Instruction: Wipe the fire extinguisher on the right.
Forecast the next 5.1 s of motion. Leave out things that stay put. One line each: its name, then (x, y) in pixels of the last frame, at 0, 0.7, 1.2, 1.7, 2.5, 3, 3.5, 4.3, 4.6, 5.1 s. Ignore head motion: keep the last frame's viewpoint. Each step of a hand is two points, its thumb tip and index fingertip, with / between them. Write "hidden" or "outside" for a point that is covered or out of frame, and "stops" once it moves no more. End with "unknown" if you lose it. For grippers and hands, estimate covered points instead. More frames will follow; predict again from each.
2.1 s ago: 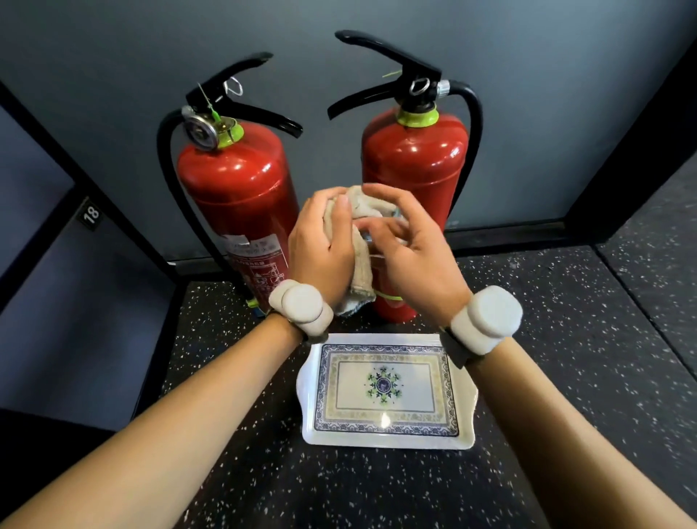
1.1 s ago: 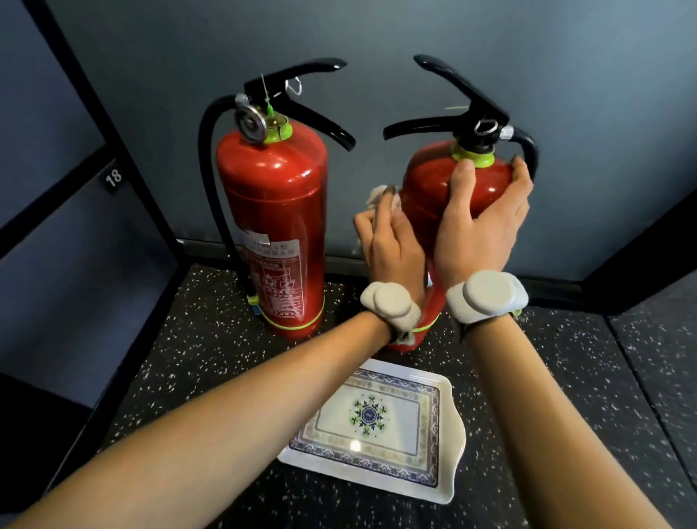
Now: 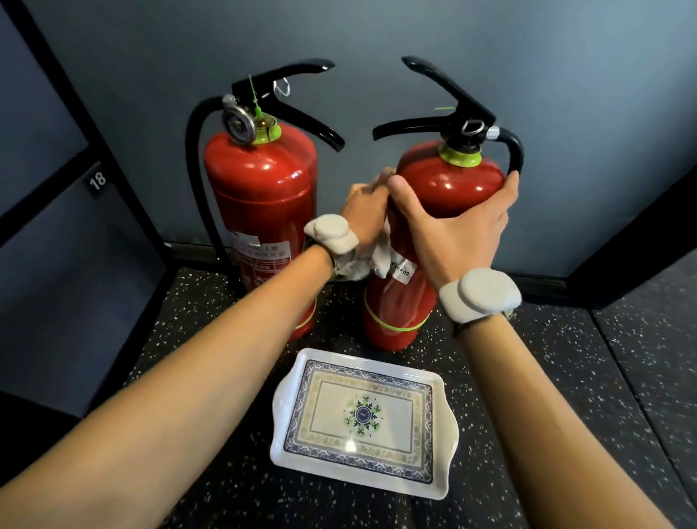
red fire extinguisher: (425, 229) (420, 242) (432, 247) (422, 251) (431, 254) (436, 249) (431, 235) (438, 240) (424, 234) (427, 227)
beige rag: (372, 249) (371, 235) (399, 268) (379, 249) (392, 246) (403, 254) (420, 266) (547, 297) (500, 225) (455, 297)
left hand: (390, 173)/(398, 205) (389, 144)/(400, 185) (407, 163)/(408, 228) (405, 150)/(404, 205) (439, 152)/(430, 211) (447, 148)/(429, 203) (450, 156)/(432, 199) (520, 233)/(480, 181) (483, 261)/(445, 149) (472, 252)/(447, 147)
right hand: (392, 180)/(507, 169) (403, 206)/(507, 165) (433, 226)/(494, 165) (414, 223)/(495, 174) (431, 223)/(490, 184) (441, 231)/(498, 182) (449, 227)/(472, 170) (585, 258)/(570, 249) (536, 180)/(526, 177) (478, 259)/(470, 252)

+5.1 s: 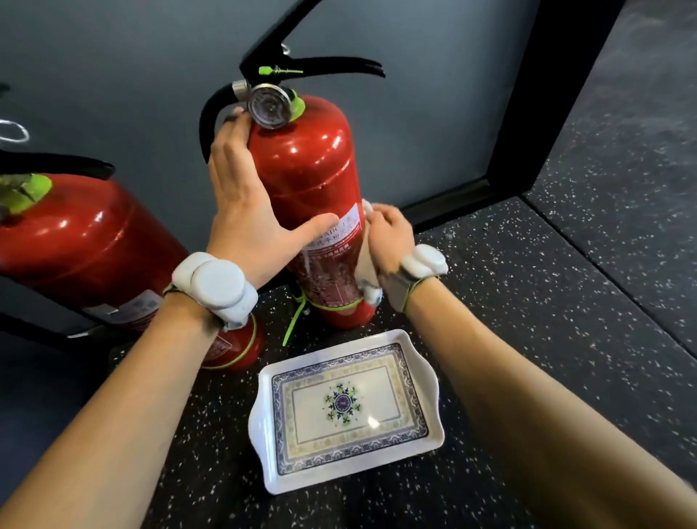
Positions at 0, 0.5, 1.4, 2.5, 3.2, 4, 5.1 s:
red fire extinguisher: (318, 199) (320, 200) (306, 208) (312, 204) (306, 213) (297, 220) (301, 217)
beige rag: (367, 256) (370, 286) (345, 188) (365, 323) (342, 290) (323, 191) (281, 274)
left hand: (333, 214)/(247, 119) (334, 211)/(250, 124) (329, 211)/(247, 123) (327, 220)/(248, 120) (327, 222)/(250, 124) (322, 208)/(251, 122) (246, 237)/(250, 230)
right hand: (369, 209)/(361, 205) (378, 253)/(366, 247) (357, 182)/(365, 151) (369, 316)/(380, 298) (342, 278)/(355, 273) (300, 165)/(314, 151) (300, 212)/(304, 240)

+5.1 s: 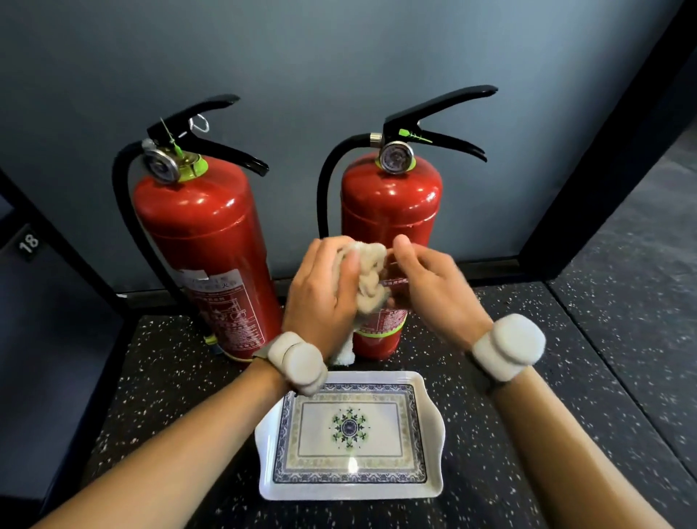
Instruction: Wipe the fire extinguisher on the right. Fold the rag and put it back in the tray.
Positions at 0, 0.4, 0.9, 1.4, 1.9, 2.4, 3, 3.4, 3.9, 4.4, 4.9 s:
beige rag: (363, 284) (378, 232) (389, 303) (377, 339) (377, 353) (359, 217) (361, 301) (349, 221) (334, 244) (347, 254) (337, 287)
left hand: (346, 245)/(347, 241) (351, 198)/(340, 202) (343, 253)/(340, 262) (349, 317)/(345, 323) (332, 327)/(334, 338) (329, 164)/(338, 175) (330, 250)/(337, 262) (336, 155)/(329, 163) (350, 164)/(315, 158) (355, 176)/(343, 203) (320, 218)/(333, 235)
right hand: (392, 238)/(383, 262) (383, 250)/(434, 162) (378, 262)/(427, 164) (382, 261)/(433, 170) (384, 261)/(432, 168) (383, 262)/(432, 166) (384, 261)/(431, 166) (380, 260)/(429, 163) (368, 213)/(430, 155) (380, 215)/(417, 159) (352, 254)/(373, 274)

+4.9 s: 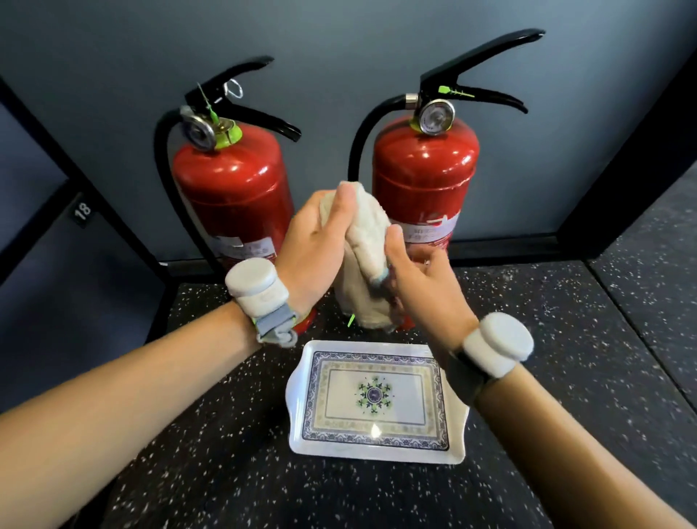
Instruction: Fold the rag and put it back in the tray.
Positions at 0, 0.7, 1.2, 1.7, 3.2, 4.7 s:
beige rag: (365, 256) (319, 316) (331, 328) (311, 321) (317, 346) (344, 379)
left hand: (349, 184)/(362, 203) (283, 294)/(290, 266) (344, 315)/(321, 301) (277, 283)/(298, 277) (262, 340)/(267, 325) (320, 332)/(324, 343)
right hand: (380, 222)/(400, 245) (345, 270)/(359, 295) (332, 263)/(324, 284) (359, 301)/(363, 292) (369, 356)/(369, 314) (345, 351)/(343, 347)

